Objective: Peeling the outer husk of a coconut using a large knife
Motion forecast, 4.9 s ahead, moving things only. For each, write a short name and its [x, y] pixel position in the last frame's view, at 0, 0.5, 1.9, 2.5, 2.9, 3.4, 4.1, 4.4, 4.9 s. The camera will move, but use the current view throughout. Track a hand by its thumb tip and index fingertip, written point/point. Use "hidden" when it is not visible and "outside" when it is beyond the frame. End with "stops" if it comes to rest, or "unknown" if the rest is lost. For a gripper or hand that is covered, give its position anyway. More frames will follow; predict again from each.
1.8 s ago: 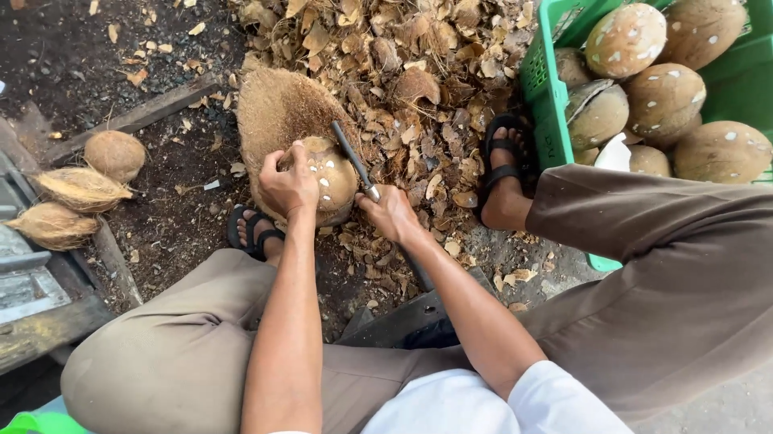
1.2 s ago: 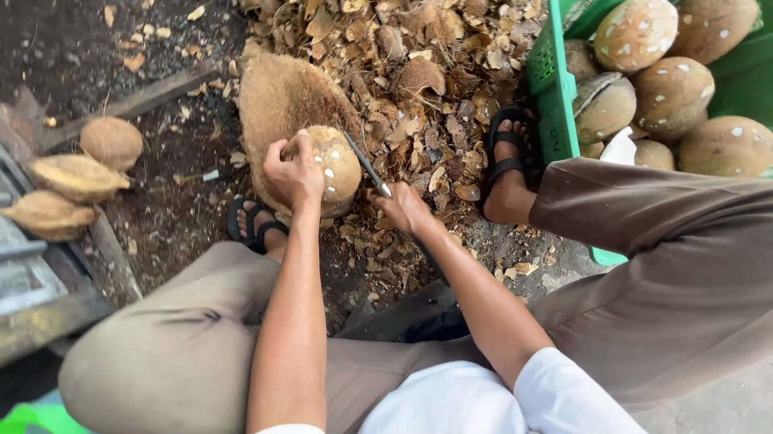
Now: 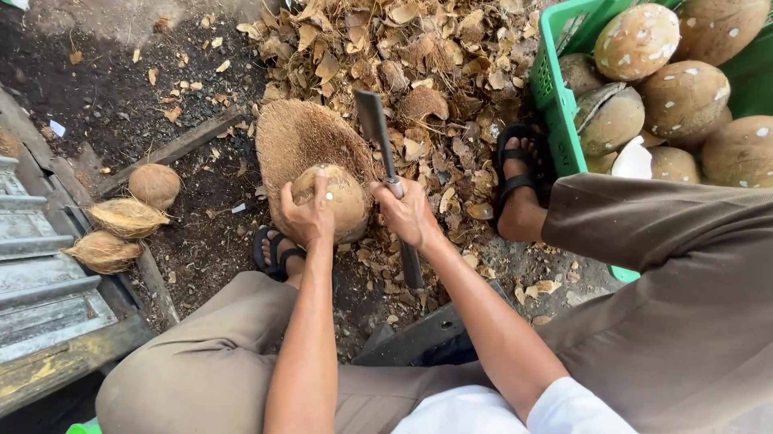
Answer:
large knife with dark handle: [395, 187] [402, 185] [392, 201] [383, 203] [389, 203] [396, 205] [399, 192] [395, 192] [392, 210]
left hand: [322, 175]/[294, 180] [335, 179]/[300, 181] [321, 172]/[292, 182] [321, 176]/[288, 179] [323, 175]/[288, 175] [326, 180]/[290, 179] [327, 183]/[290, 180] [322, 180]/[285, 179] [331, 179]/[274, 179]
right hand: [376, 189]/[384, 206] [381, 185]/[385, 207] [376, 203]/[381, 218] [376, 216]/[382, 226] [378, 216]/[390, 224] [385, 217]/[390, 226] [376, 192]/[385, 216] [377, 198]/[381, 216] [378, 219]/[383, 226]

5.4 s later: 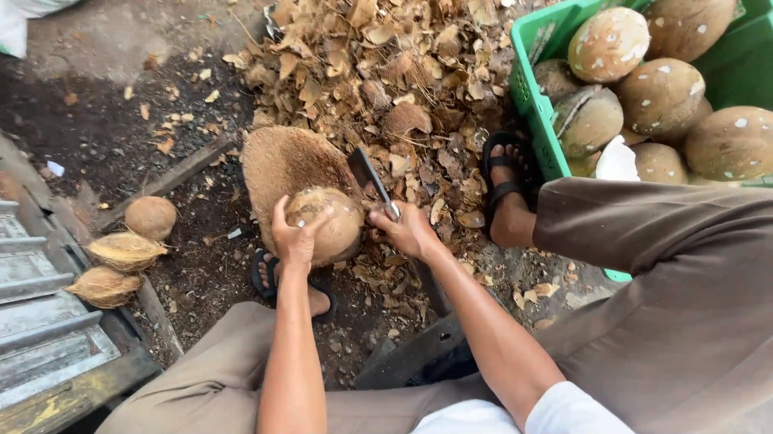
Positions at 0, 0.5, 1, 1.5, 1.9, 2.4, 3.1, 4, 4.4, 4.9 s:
large knife with dark handle: [391, 210] [386, 213] [383, 206] [388, 202] [388, 201] [379, 219] [387, 210] [379, 219] [384, 225] [393, 210]
left hand: [334, 209]/[287, 193] [313, 190]/[307, 192] [308, 187]/[304, 192] [306, 187]/[303, 194] [302, 188]/[295, 195] [302, 192]/[294, 201] [298, 201]/[298, 217] [297, 194]/[296, 204] stops
right hand: [372, 219]/[377, 224] [370, 215]/[377, 231] [362, 208]/[375, 228] [366, 206]/[382, 227] [367, 203]/[377, 223] [365, 230]/[378, 244] [366, 209]/[377, 228] [367, 226]/[379, 243] [379, 237]/[383, 245] [381, 217]/[384, 231]

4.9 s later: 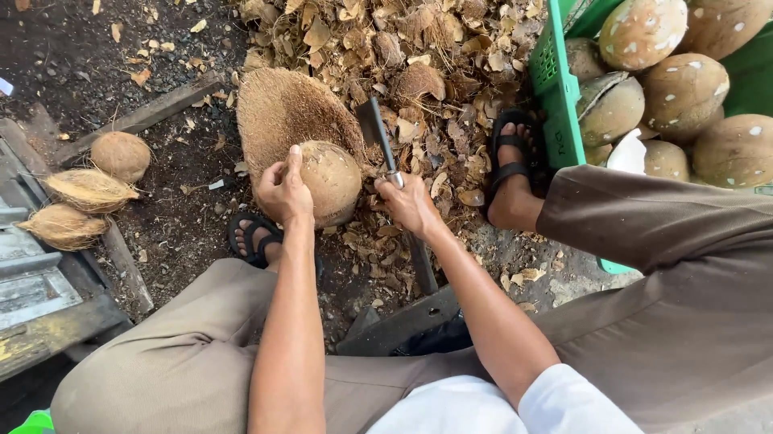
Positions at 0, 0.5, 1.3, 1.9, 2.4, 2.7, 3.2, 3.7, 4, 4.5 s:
brown coconut with white spots: [322, 180] [317, 176] [321, 178] [319, 173] [317, 170] [316, 163] [317, 157] [317, 158] [317, 167] [316, 169]
large knife with dark handle: [395, 177] [388, 179] [383, 189] [383, 178] [384, 178] [379, 173] [368, 172] [381, 178] [388, 165] [383, 172]
left hand: [298, 148]/[289, 163] [316, 152]/[273, 154] [320, 157]/[283, 159] [285, 149]/[280, 146] [279, 139]/[279, 147] [287, 135]/[288, 136] [290, 128]/[298, 128] [291, 126]/[296, 128] [290, 141]/[286, 140] [286, 148]/[284, 142]
right hand: [381, 184]/[383, 198] [373, 181]/[382, 197] [373, 197]/[378, 210] [371, 178]/[378, 196] [369, 181]/[378, 196] [362, 178]/[371, 195] [351, 171]/[363, 193] [363, 184]/[376, 199] [368, 168]/[375, 186] [361, 165]/[370, 188]

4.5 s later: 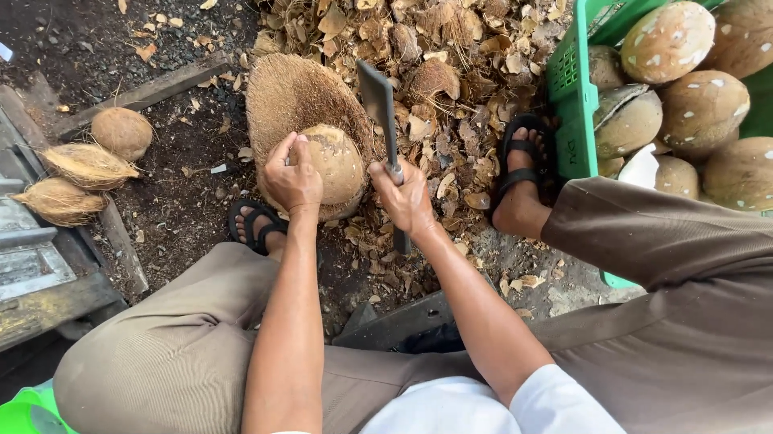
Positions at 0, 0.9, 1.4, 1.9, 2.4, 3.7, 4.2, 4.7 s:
brown coconut with white spots: [325, 164] [320, 177] [323, 174] [320, 176] [322, 184] [322, 179] [326, 177] [330, 175]
large knife with dark handle: [394, 172] [389, 180] [387, 190] [400, 175] [398, 183] [377, 192] [388, 184] [392, 191]
left hand: [296, 141]/[294, 134] [302, 154]/[281, 154] [307, 151]/[282, 154] [311, 155]/[280, 155] [311, 165]/[284, 155] [303, 150]/[292, 145] [299, 151]/[287, 145] [312, 151]/[292, 137]
right hand: [372, 164]/[379, 188] [379, 189]/[381, 203] [370, 190]/[381, 208] [382, 174]/[389, 194] [377, 182]/[389, 202] [359, 205]/[376, 218] [368, 188]/[381, 204] [380, 201]/[393, 213]

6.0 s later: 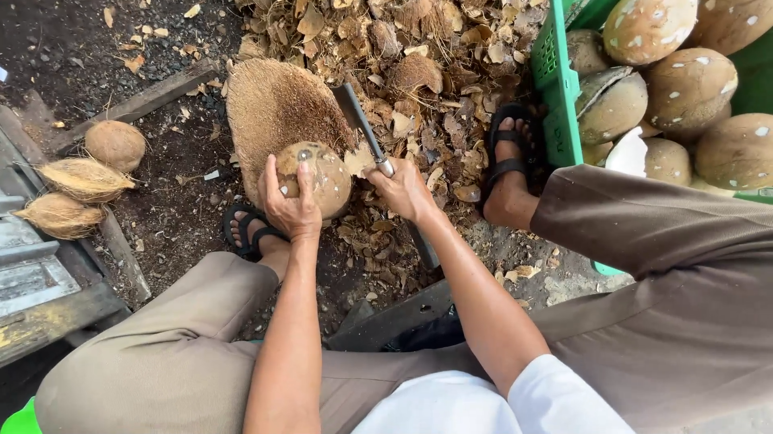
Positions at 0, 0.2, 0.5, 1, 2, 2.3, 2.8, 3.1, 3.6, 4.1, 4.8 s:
brown coconut with white spots: [312, 180] [310, 169] [308, 168] [310, 169] [309, 166] [308, 165] [311, 175] [311, 180] [313, 163] [315, 160] [314, 156]
large knife with dark handle: [384, 165] [379, 175] [377, 183] [376, 169] [377, 172] [377, 169] [375, 182] [376, 188] [382, 171] [372, 170] [372, 162]
left hand: [304, 163]/[273, 155] [293, 142]/[269, 147] [289, 141]/[267, 150] [293, 140]/[268, 149] [286, 141]/[269, 157] [286, 141]/[270, 158] [303, 156]/[264, 165] [338, 178]/[267, 174] [283, 134]/[281, 131] [292, 134]/[295, 129] [296, 129]/[300, 126]
right hand: [373, 175]/[375, 189] [366, 182]/[373, 199] [370, 187]/[374, 202] [367, 178]/[373, 192] [364, 179]/[367, 192] [364, 175]/[371, 188] [365, 194]/[369, 206] [369, 199]/[375, 211] [368, 178]/[375, 194] [354, 170]/[363, 189] [349, 156]/[361, 179]

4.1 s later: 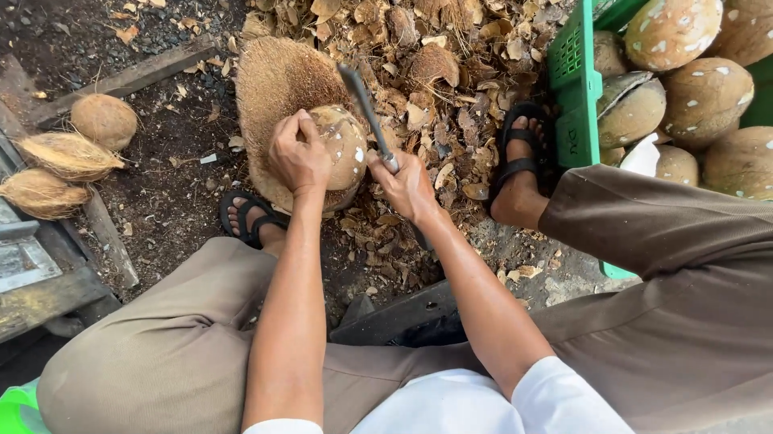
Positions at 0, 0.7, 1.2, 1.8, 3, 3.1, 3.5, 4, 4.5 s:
brown coconut with white spots: [326, 148] [326, 144] [324, 146] [324, 150] [322, 153] [322, 154] [329, 165] [319, 153] [325, 146]
large knife with dark handle: [390, 162] [392, 153] [383, 163] [395, 164] [378, 180] [380, 187] [382, 179] [396, 171] [396, 165]
left hand: [305, 119]/[307, 115] [309, 114]/[313, 111] [308, 118]/[309, 115] [298, 122]/[302, 117] [290, 128]/[294, 122] [292, 131]/[293, 127] [325, 149]/[306, 135] [339, 158]/[292, 115] [314, 121]/[299, 113]
right hand: [371, 161]/[380, 182] [368, 146]/[378, 170] [374, 169]/[383, 188] [376, 165]/[381, 186] [366, 191]/[369, 201] [365, 193]/[369, 206] [368, 186]/[371, 198] [381, 181]/[387, 193] [377, 166]/[382, 184]

